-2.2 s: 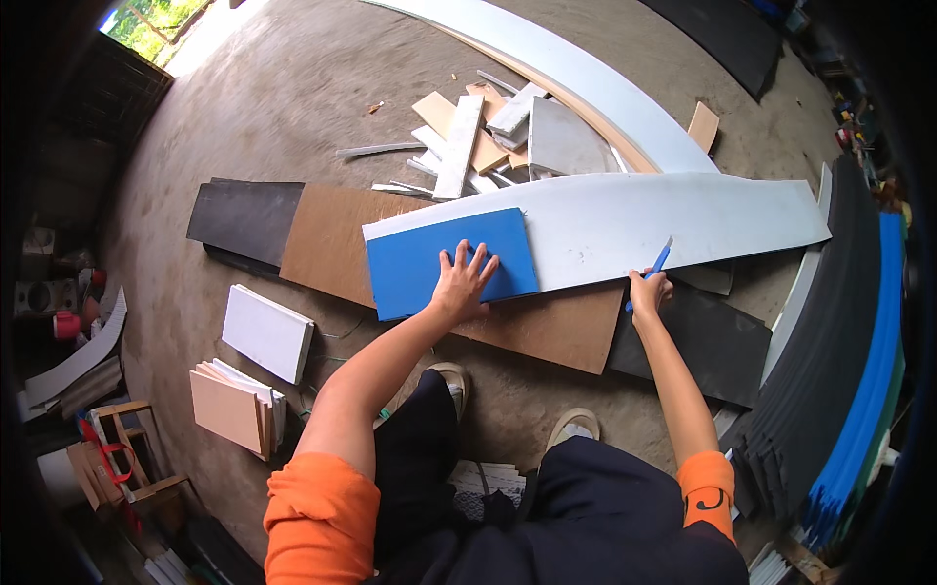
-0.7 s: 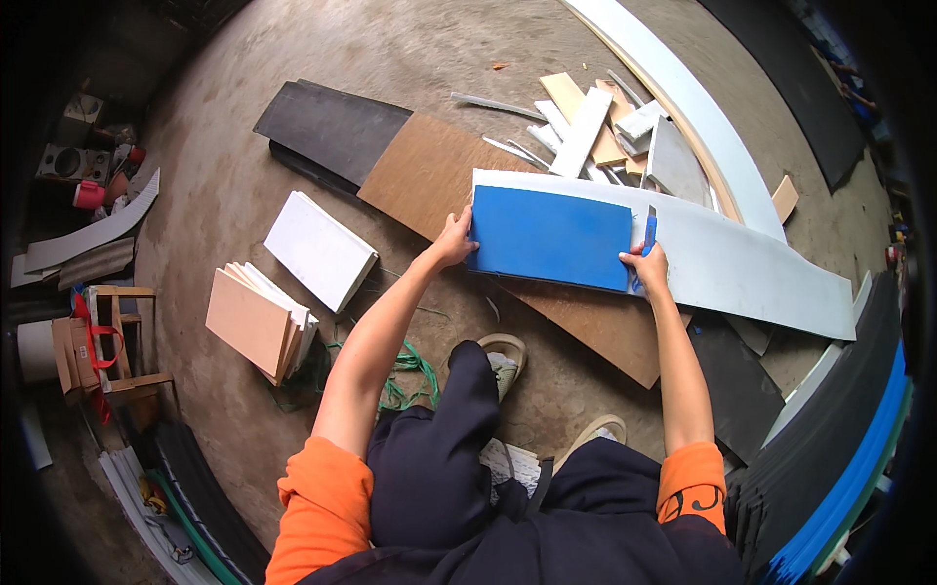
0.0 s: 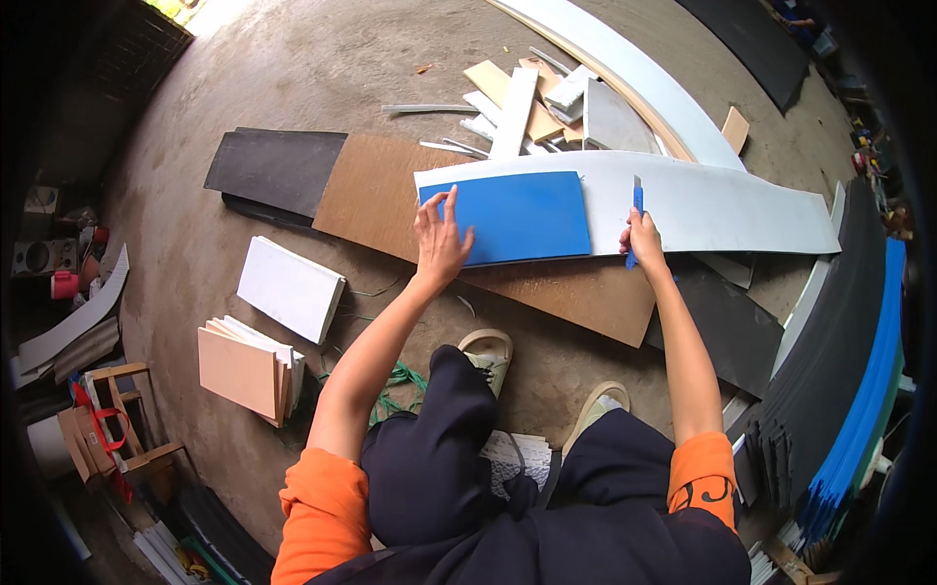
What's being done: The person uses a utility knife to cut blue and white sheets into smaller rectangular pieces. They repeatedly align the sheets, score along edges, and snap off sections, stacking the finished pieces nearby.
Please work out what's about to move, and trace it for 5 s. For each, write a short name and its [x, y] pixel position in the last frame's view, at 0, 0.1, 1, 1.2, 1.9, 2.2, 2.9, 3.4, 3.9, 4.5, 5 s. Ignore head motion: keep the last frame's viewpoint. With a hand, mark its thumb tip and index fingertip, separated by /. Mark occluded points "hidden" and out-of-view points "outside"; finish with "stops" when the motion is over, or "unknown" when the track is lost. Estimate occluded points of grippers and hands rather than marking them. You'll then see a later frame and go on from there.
blue utility knife: [637, 209] [628, 219] [579, 189] [575, 192] [581, 255] [582, 282] [574, 196] hidden hidden hidden [602, 199]
left hand: [471, 231]/[452, 189] [517, 245]/[503, 191] [571, 265]/[563, 199] [569, 267]/[561, 200] [565, 265]/[561, 197] [566, 263]/[564, 196] [563, 240]/[558, 200] [566, 240]/[559, 199] [564, 236]/[559, 195] [567, 239]/[559, 196] [566, 264]/[557, 200]
right hand: [632, 208]/[626, 223] [624, 220]/[622, 235] [582, 200]/[590, 200] [578, 206]/[584, 204] [587, 270]/[590, 268] [585, 299]/[590, 297] [573, 205]/[581, 207] [569, 204]/[577, 199] [578, 249]/[583, 247] [588, 286]/[592, 286] [599, 204]/[607, 209]

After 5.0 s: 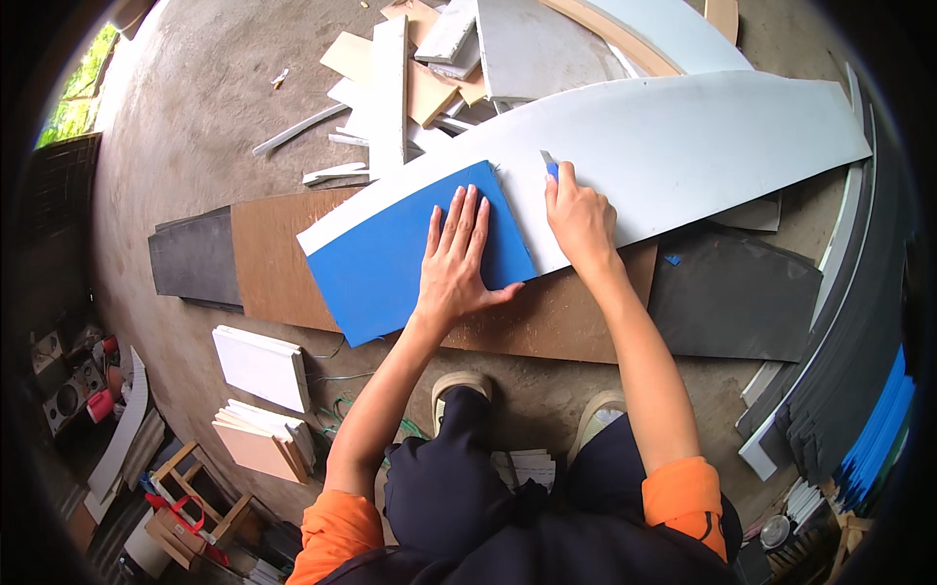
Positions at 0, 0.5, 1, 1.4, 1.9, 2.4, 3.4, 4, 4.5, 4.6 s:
blue rectangular sheet: [408, 256] [407, 234] [401, 226] [396, 220] [391, 224] [393, 227] [393, 224] [395, 228] [395, 232] [369, 224]
blue utility knife: [552, 170] [553, 171] [552, 170] [538, 166] [487, 137] hidden hidden [582, 319] [583, 226] [588, 193]
left hand: [518, 283]/[481, 201] [514, 267]/[479, 181] unknown
right hand: [549, 180]/[564, 182] [552, 182]/[566, 183] [551, 179]/[565, 181] [540, 182]/[554, 176] [494, 162]/[504, 154] [530, 229]/[535, 222] [492, 156]/[503, 152] [546, 252]/[551, 245] [582, 236]/[592, 233] [585, 205]/[595, 202]

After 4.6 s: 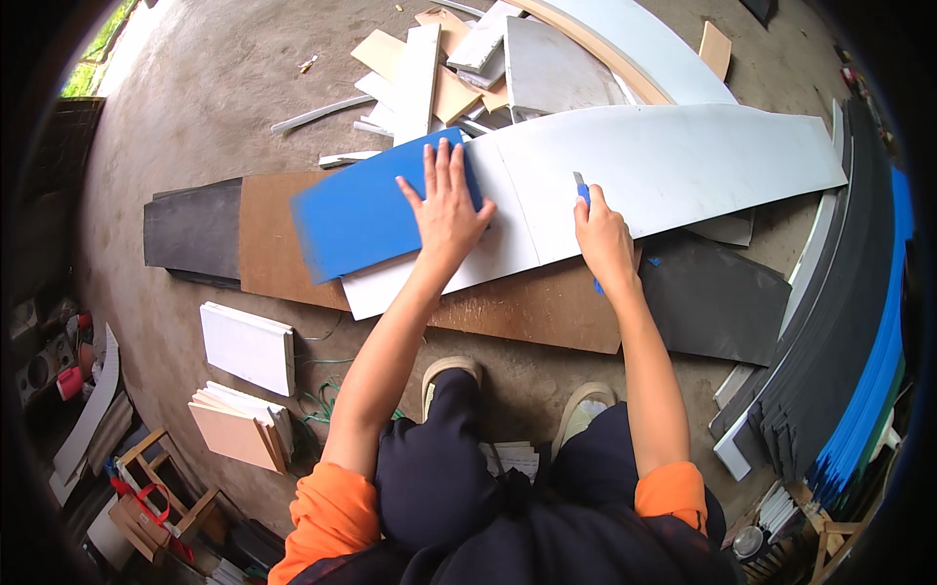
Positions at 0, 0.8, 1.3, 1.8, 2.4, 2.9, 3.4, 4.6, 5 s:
blue rectangular sheet: [385, 206] [253, 231] stops
blue utility knife: [584, 195] [607, 204] [625, 224] [668, 236] [601, 290] [586, 277] [578, 276] [571, 271] [571, 273]
long white sheet: [651, 168] [640, 168] [677, 177] [744, 222] [775, 257] [777, 259] [778, 267] [770, 265] [765, 268]
left hand: [487, 201]/[455, 147] [499, 186]/[473, 120] [514, 186]/[511, 136] [543, 204]/[549, 167] [551, 248]/[555, 219] [558, 242]/[558, 225] [550, 249]/[552, 234] [538, 255]/[542, 236] [542, 261]/[542, 243]
right hand: [581, 204]/[589, 203] [602, 207]/[609, 205] [621, 229]/[630, 223] [669, 246]/[664, 234] [598, 322]/[613, 315] [581, 306]/[597, 302] [578, 312]/[590, 302] [569, 305]/[578, 296] [565, 294]/[584, 294]

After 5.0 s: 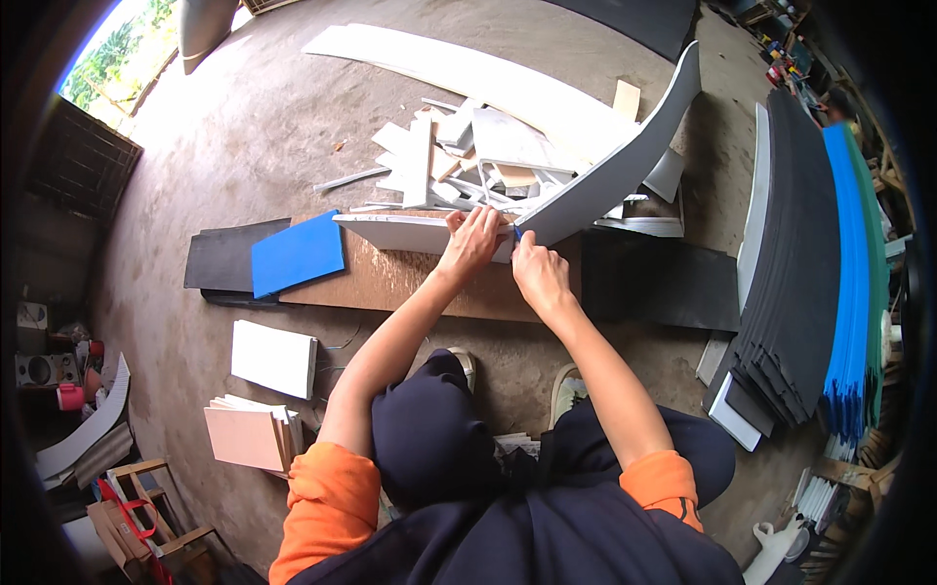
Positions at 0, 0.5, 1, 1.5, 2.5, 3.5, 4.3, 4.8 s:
blue utility knife: [518, 234] [517, 232] [517, 235] [533, 248] [558, 269] [576, 153] [609, 231] [610, 236]
long white sheet: [618, 174] [609, 165] [610, 164] [606, 158] [624, 163] [624, 163] [607, 159] [592, 178]
white rectangular piece: hidden hidden hidden hidden [409, 230] [468, 213] [416, 223] [405, 257]
left hand: [501, 236]/[498, 221] [500, 234]/[502, 225] [498, 238]/[503, 226] [502, 241]/[511, 225] [491, 231]/[491, 214] [431, 147]/[411, 120] [338, 235]/[331, 240] [338, 269]/[335, 273]
right hand: [517, 248]/[531, 249] [525, 251]/[530, 251] [523, 253]/[530, 252] [520, 260]/[526, 262] [564, 277]/[568, 278] [553, 161]/[564, 147] [593, 207]/[599, 210] [603, 228]/[611, 223]

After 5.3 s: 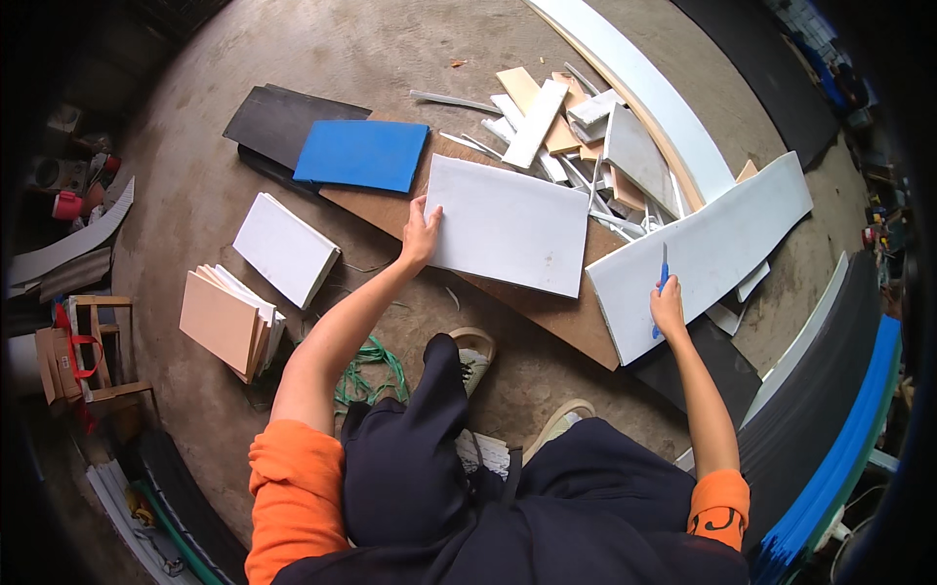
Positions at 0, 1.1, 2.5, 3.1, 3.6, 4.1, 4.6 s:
blue rectangular sheet: [362, 154] [353, 155] [502, 227] [496, 229] [501, 233] [493, 222] [495, 221]
blue utility knife: [663, 279] [634, 278] stops
white rectangular piece: [508, 224] [488, 237] [488, 237] [505, 180] [511, 183] [503, 174] [504, 172]
left hand: [439, 207]/[425, 198] [375, 185]/[344, 189] [434, 233]/[421, 205] [433, 232]/[423, 201] [429, 239]/[424, 201] [422, 225]/[414, 203] [420, 226]/[413, 205]
right hand: [657, 289]/[667, 282] [415, 158]/[419, 131] [581, 230]/[589, 220] [570, 248]/[586, 229] [583, 257]/[588, 236] [570, 248]/[577, 223] [571, 247]/[578, 223]

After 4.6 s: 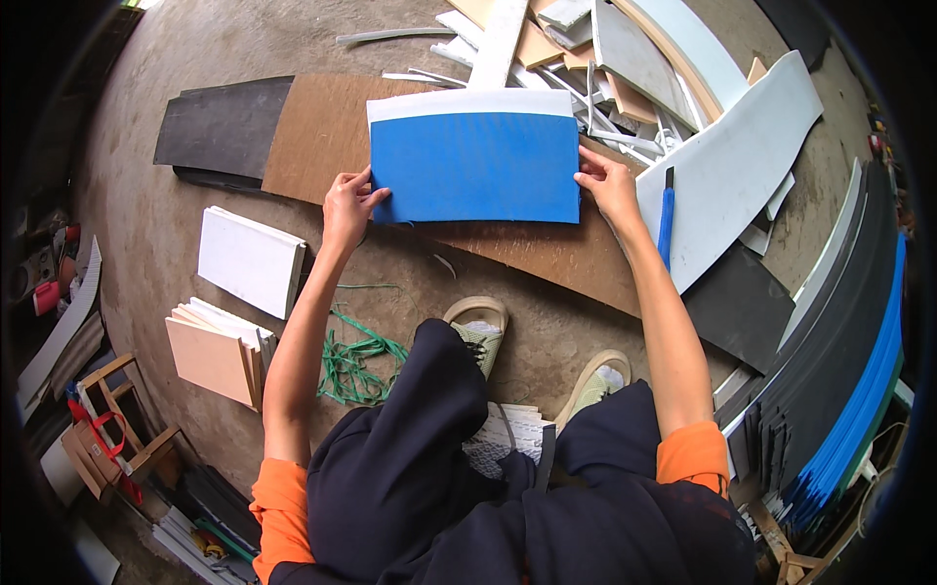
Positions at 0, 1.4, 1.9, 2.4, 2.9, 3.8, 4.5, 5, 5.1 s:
blue rectangular sheet: [474, 167] [474, 164] [476, 164] [475, 166] [473, 166] [474, 158] [448, 186] [416, 176] [424, 172]
blue utility knife: [666, 219] [666, 219] [666, 219] [666, 219] [666, 219] [666, 219] [665, 206] [592, 163] [572, 157]
white rectangular piece: [471, 102] [463, 99] [469, 98] [467, 101] [466, 102] [470, 80] [519, 169] [477, 145] [485, 144]
left hand: [386, 192]/[370, 169] [392, 226]/[385, 177] [391, 225]/[389, 179] [389, 224]/[387, 180] [391, 222]/[389, 181] [385, 187]/[352, 179] [410, 190]/[410, 176] [380, 190]/[348, 183] [391, 182]/[334, 168]
right hand: [574, 177]/[578, 146] [575, 173]/[584, 145] [574, 172]/[582, 150] [573, 178]/[583, 162] [571, 177]/[580, 161] [571, 158]/[581, 148] [642, 220]/[676, 212] [598, 155]/[583, 169] [569, 139]/[559, 160]

